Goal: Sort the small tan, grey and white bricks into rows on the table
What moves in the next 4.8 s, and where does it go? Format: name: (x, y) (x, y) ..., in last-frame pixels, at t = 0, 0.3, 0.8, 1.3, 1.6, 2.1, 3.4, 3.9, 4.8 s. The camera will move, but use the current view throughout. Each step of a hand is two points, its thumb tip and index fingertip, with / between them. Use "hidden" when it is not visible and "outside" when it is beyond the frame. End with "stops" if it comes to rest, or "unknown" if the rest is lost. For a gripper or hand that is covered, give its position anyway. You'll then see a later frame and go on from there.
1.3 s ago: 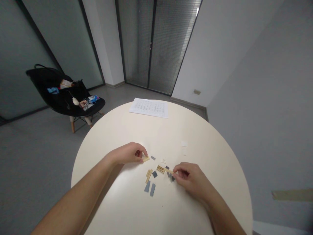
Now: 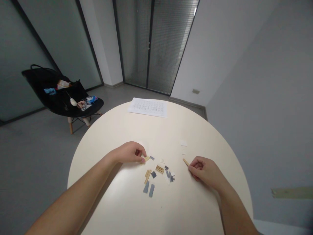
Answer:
long narrow tan plate: (148, 177) (148, 177) (148, 177) (148, 177) (148, 177) (148, 176) (159, 165) (166, 164) (193, 159)
left hand: (145, 162)/(145, 158) (145, 162)/(145, 159) (145, 162)/(145, 159) (145, 162)/(145, 159) (148, 172)/(151, 168) (146, 184)/(151, 175) (158, 167)/(153, 164) (160, 167)/(157, 166) (149, 148)/(147, 150)
right hand: (189, 167)/(191, 169) (188, 168)/(190, 171) (186, 167)/(189, 170) (185, 166)/(187, 169) (184, 164)/(188, 169) (184, 162)/(188, 169) (171, 170)/(170, 165) (171, 167)/(169, 165) (197, 161)/(197, 164)

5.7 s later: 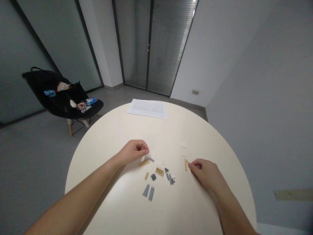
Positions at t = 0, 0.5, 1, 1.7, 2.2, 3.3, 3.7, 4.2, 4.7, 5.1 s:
grey wedge plate: (151, 194) (151, 194) (151, 194) (151, 194) (151, 194) (151, 194) (151, 194) (151, 192) (154, 181) (151, 169)
left hand: (149, 151)/(147, 153) (149, 152)/(148, 154) (149, 152)/(148, 154) (146, 163)/(143, 160) (142, 164)/(142, 166) (140, 165)/(139, 163) (146, 163)/(141, 161) (149, 203)/(154, 190) (149, 189)/(158, 180) (146, 174)/(154, 168)
right hand: (190, 163)/(191, 169) (188, 161)/(190, 168) (186, 162)/(190, 164) (187, 159)/(191, 163) (189, 157)/(192, 161) (192, 157)/(194, 159) (190, 157)/(192, 159) (190, 157)/(191, 162) stops

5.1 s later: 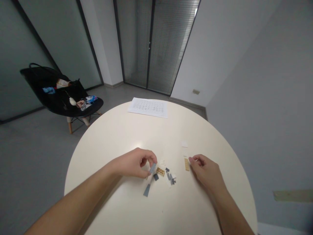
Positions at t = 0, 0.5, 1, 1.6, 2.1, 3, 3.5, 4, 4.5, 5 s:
grey wedge plate: (153, 169) (155, 167) (157, 175) (162, 175) (179, 159) (200, 149) (203, 149) (195, 156) (188, 150) (173, 144)
left hand: (147, 174)/(155, 168) (153, 174)/(155, 165) (157, 182)/(159, 162) (158, 176)/(164, 161) (150, 145)/(150, 143) (151, 148)/(152, 146) (151, 148)/(151, 147) (150, 149)/(151, 148) stops
right hand: (190, 158)/(192, 163) (177, 167)/(174, 167) (163, 177)/(157, 172) (164, 176)/(161, 174) (180, 162)/(179, 161) (201, 152)/(200, 150) (204, 152)/(204, 147) (196, 158)/(195, 153) (190, 153)/(191, 154) (175, 146)/(175, 150)

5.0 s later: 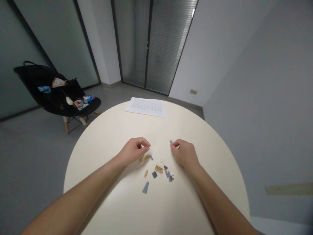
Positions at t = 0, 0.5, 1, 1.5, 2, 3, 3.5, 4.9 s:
long wide tan plate: (145, 157) (145, 157) (145, 157) (145, 157) (145, 157) (146, 158) (149, 153) (183, 148)
grey wedge plate: (171, 142) (164, 140) (166, 140) (171, 140) stops
left hand: (149, 148)/(149, 148) (148, 148)/(149, 148) (148, 148)/(149, 149) (148, 149)/(149, 149) (149, 152)/(150, 153) (144, 161)/(144, 159) (149, 156)/(147, 158) (155, 158)/(154, 157)
right hand: (173, 145)/(173, 148) (164, 142)/(164, 145) (167, 144)/(165, 147) (172, 145)/(171, 149) (188, 144)/(189, 150) (192, 149)/(195, 156) (190, 147)/(192, 155) (185, 147)/(186, 149)

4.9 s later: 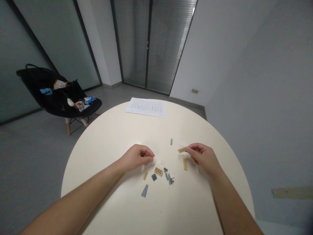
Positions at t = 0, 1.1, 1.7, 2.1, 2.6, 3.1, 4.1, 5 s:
long wide tan plate: (183, 149) (192, 164) (193, 165) (199, 163) stops
left hand: (153, 160)/(153, 159) (153, 159)/(152, 159) (152, 159)/(151, 159) (152, 158)/(151, 158) (151, 158)/(151, 159) (148, 152)/(148, 153) stops
right hand: (185, 148)/(187, 150) (190, 160)/(191, 162) (192, 160)/(193, 162) (197, 159)/(197, 161) (199, 159)/(199, 162) (199, 159)/(198, 161) (200, 154)/(199, 156) (194, 148)/(189, 145)

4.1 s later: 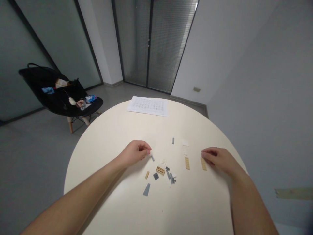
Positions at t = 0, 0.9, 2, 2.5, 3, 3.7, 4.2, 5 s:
small narrow grey plate: (153, 158) (153, 158) (153, 158) (153, 159) (152, 156) (157, 155) (162, 162) (173, 154)
left hand: (150, 152)/(150, 153) (150, 152)/(150, 153) (149, 157)/(152, 156) (150, 158)/(153, 160) (149, 154)/(151, 158) (156, 155)/(152, 154) (161, 162)/(154, 161) (158, 160)/(155, 158)
right hand: (203, 153)/(202, 155) (197, 147)/(191, 144) (195, 147)/(189, 144) (203, 146)/(199, 144) (203, 146)/(199, 144) (183, 151)/(181, 151) (161, 165)/(158, 162) (176, 155)/(174, 154)

